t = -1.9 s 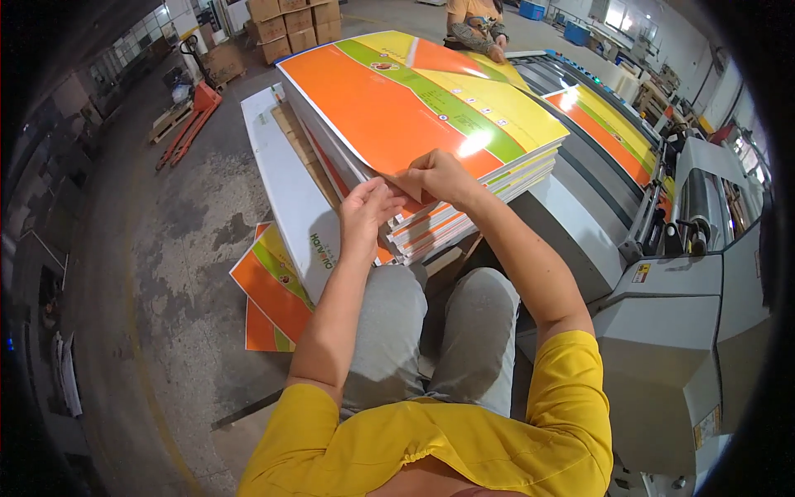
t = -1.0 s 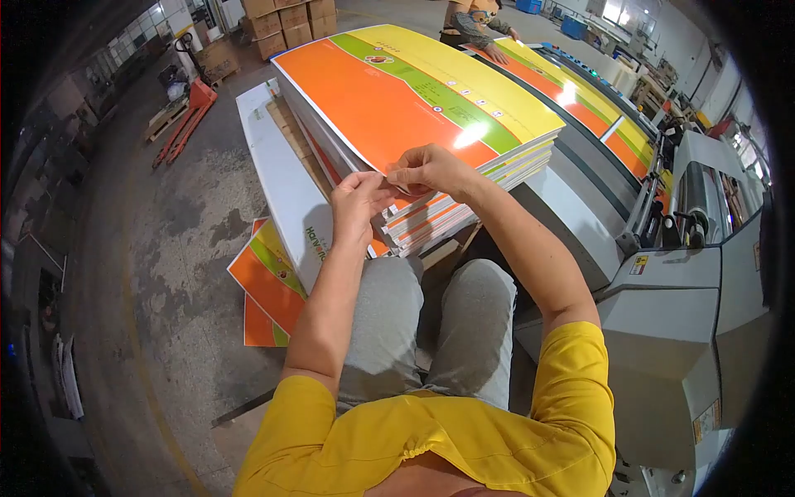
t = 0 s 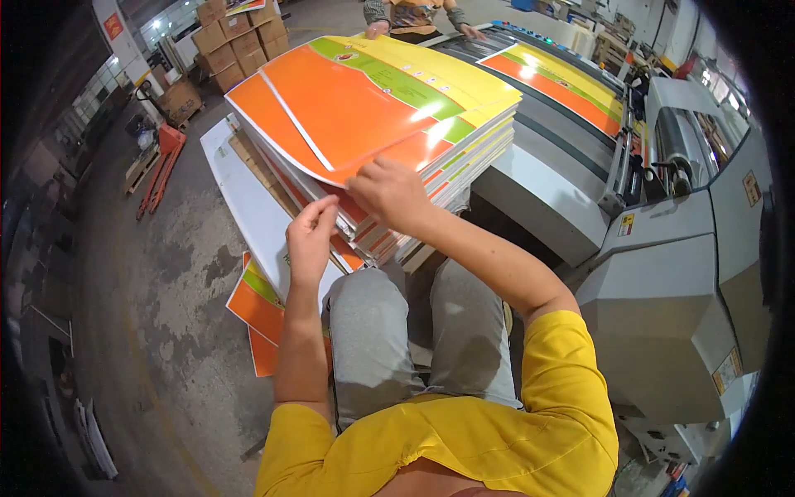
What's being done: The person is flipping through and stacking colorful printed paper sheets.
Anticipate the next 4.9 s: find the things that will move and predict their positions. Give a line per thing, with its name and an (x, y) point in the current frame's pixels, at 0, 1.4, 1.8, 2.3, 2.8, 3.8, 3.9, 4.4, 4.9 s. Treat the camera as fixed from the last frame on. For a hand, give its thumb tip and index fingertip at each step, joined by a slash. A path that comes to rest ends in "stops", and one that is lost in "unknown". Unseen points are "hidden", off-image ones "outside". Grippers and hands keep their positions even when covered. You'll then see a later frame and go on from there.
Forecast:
bunch of orange, green and yellow printed sheets: (373, 104) (361, 98) (354, 102) (338, 112) (335, 102) (347, 107) (344, 107) (331, 99) (350, 104)
left hand: (331, 208)/(330, 198) (348, 217)/(338, 219) (358, 211)/(355, 208) (337, 194)/(332, 185) (341, 194)/(336, 185) (341, 199)/(334, 188) stops
right hand: (355, 195)/(354, 183) (377, 180)/(374, 172) (384, 184)/(380, 176) (354, 175)/(370, 176) (356, 169)/(365, 168) (366, 193)/(377, 189) (359, 199)/(372, 195) (355, 169)/(363, 170) (354, 203)/(369, 197)

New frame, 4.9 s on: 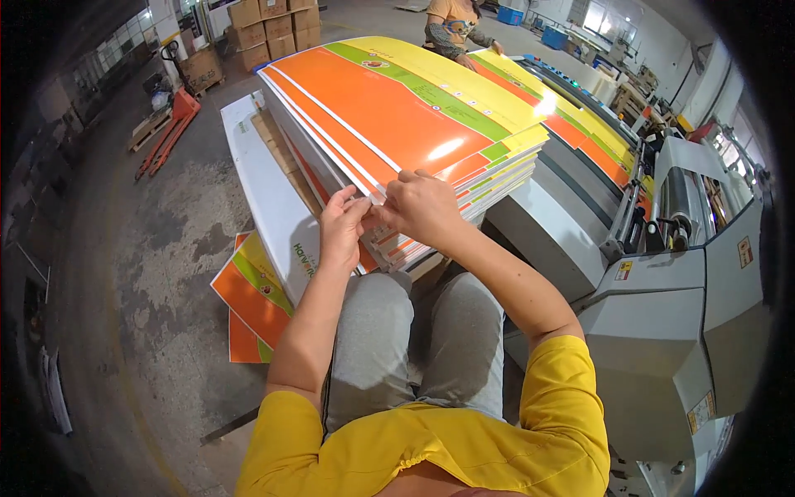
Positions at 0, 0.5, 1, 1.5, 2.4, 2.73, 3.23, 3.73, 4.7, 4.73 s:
bunch of orange, green and yellow printed sheets: (397, 107) (388, 108) (394, 98) (395, 105) (403, 89) (404, 104) (412, 95) (400, 109) (395, 104) (397, 102)
left hand: (364, 197)/(357, 185) (367, 195)/(359, 184) (376, 194)/(377, 192) (372, 191)/(381, 195) (376, 198)/(383, 203) (374, 199)/(380, 202) (377, 202)/(380, 194) (362, 196)/(357, 180) stops
right hand: (384, 204)/(398, 202) (396, 188)/(396, 178) (400, 177)/(401, 171) (394, 193)/(399, 185) (426, 118)/(415, 112) (390, 191)/(384, 178) (400, 151)/(392, 148) (396, 196)/(383, 179) (390, 191)/(390, 175) (394, 180)/(393, 167)

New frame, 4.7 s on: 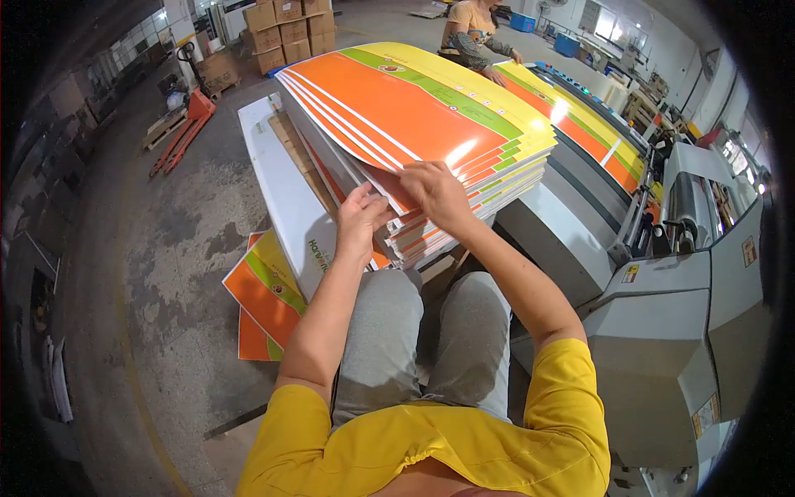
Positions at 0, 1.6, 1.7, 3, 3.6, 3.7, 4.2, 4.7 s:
left hand: (383, 196)/(372, 183) (389, 197)/(395, 201) (390, 198)/(396, 203) (392, 199)/(396, 193) (361, 192)/(360, 182) (364, 192)/(364, 183) (381, 196)/(369, 183) (380, 191)/(387, 200)
right hand: (406, 180)/(406, 167) (413, 165)/(415, 158) (416, 156)/(420, 154) (408, 174)/(402, 162) (389, 208)/(400, 197) (390, 203)/(402, 198) (406, 184)/(409, 171) (401, 185)/(399, 176)

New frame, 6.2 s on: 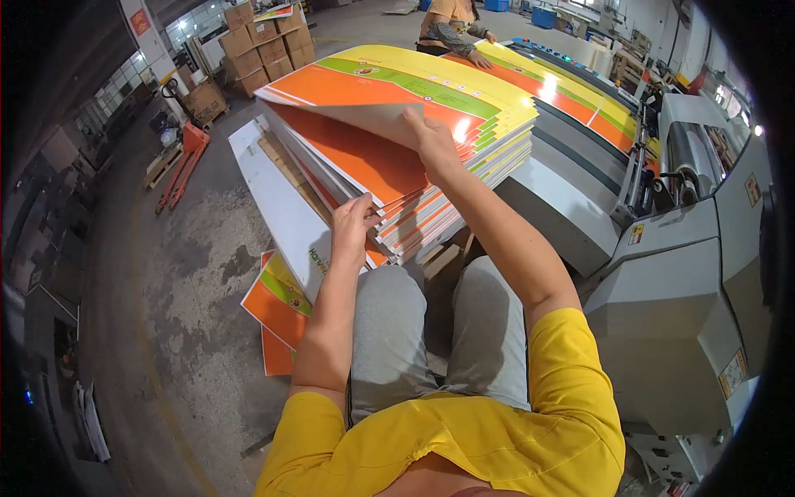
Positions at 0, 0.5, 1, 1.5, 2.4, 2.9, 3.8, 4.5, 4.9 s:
bunch of orange, green and yellow printed sheets: (395, 94) (395, 108) (400, 111) (406, 113) (403, 108) (402, 114) (397, 116) (367, 119) (372, 116)
left hand: (367, 194)/(377, 204) (371, 191)/(381, 192) (363, 184)/(379, 193) (360, 195)/(370, 206) (363, 195)/(371, 206) (359, 193)/(367, 211) (372, 200)/(379, 210) (386, 201)/(390, 211) (381, 202)/(386, 206)
right hand: (406, 115)/(391, 129) (385, 194)/(379, 180) (381, 186)/(377, 179) (426, 183)/(430, 165) (452, 166)/(452, 155) (544, 154)/(532, 173) (425, 204)/(426, 193) (447, 186)/(439, 186) (426, 188)/(423, 182)

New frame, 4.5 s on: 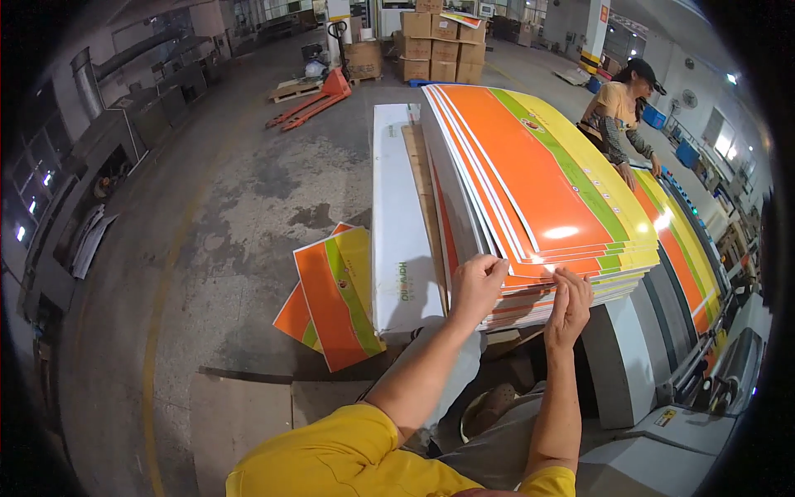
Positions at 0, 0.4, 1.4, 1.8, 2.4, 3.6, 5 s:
bunch of orange, green and yellow printed sheets: (532, 176) (538, 178) (536, 177) (528, 173) (531, 175) (551, 155) (538, 183)
left hand: (504, 261)/(500, 271) (500, 259)/(500, 265) (503, 249)/(506, 263) (480, 240)/(490, 234) (504, 256)/(499, 243) (495, 270)/(496, 252) (485, 242)/(493, 238)
right hand: (564, 282)/(556, 277) (547, 273)/(547, 266) (521, 271)/(519, 253) (520, 254)/(523, 255) (524, 262)/(526, 242) (595, 191)/(575, 191) (527, 264)/(527, 261)

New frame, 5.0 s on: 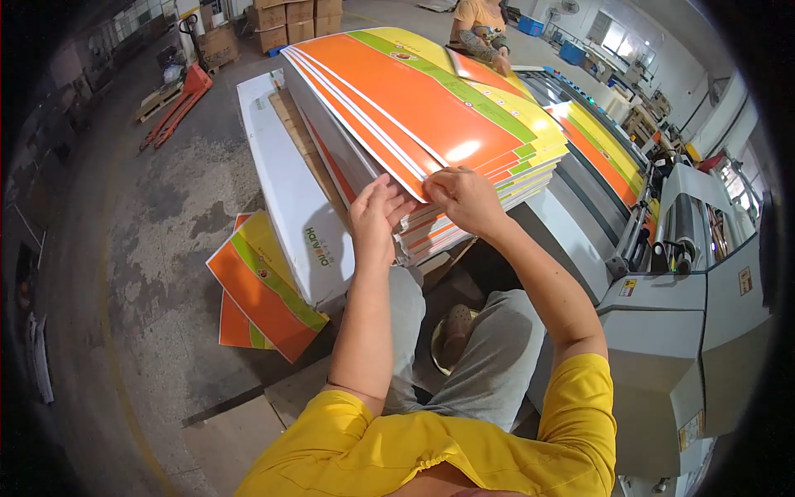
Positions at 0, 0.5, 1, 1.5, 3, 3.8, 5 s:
bunch of orange, green and yellow printed sheets: (420, 107) (418, 101) (439, 73) (424, 105) (425, 100) (415, 102) (412, 105)
left hand: (381, 181)/(388, 175) (401, 189)/(387, 175) (402, 190)/(389, 181) (401, 193)/(403, 189) (406, 197)/(396, 177) (388, 179)/(387, 173) (392, 177)/(398, 175)
right hand: (432, 189)/(432, 185) (423, 186)/(425, 176) (476, 105)/(453, 108) (422, 202)/(417, 180) (427, 171)/(423, 163) (400, 205)/(414, 184) (432, 172)/(432, 173)

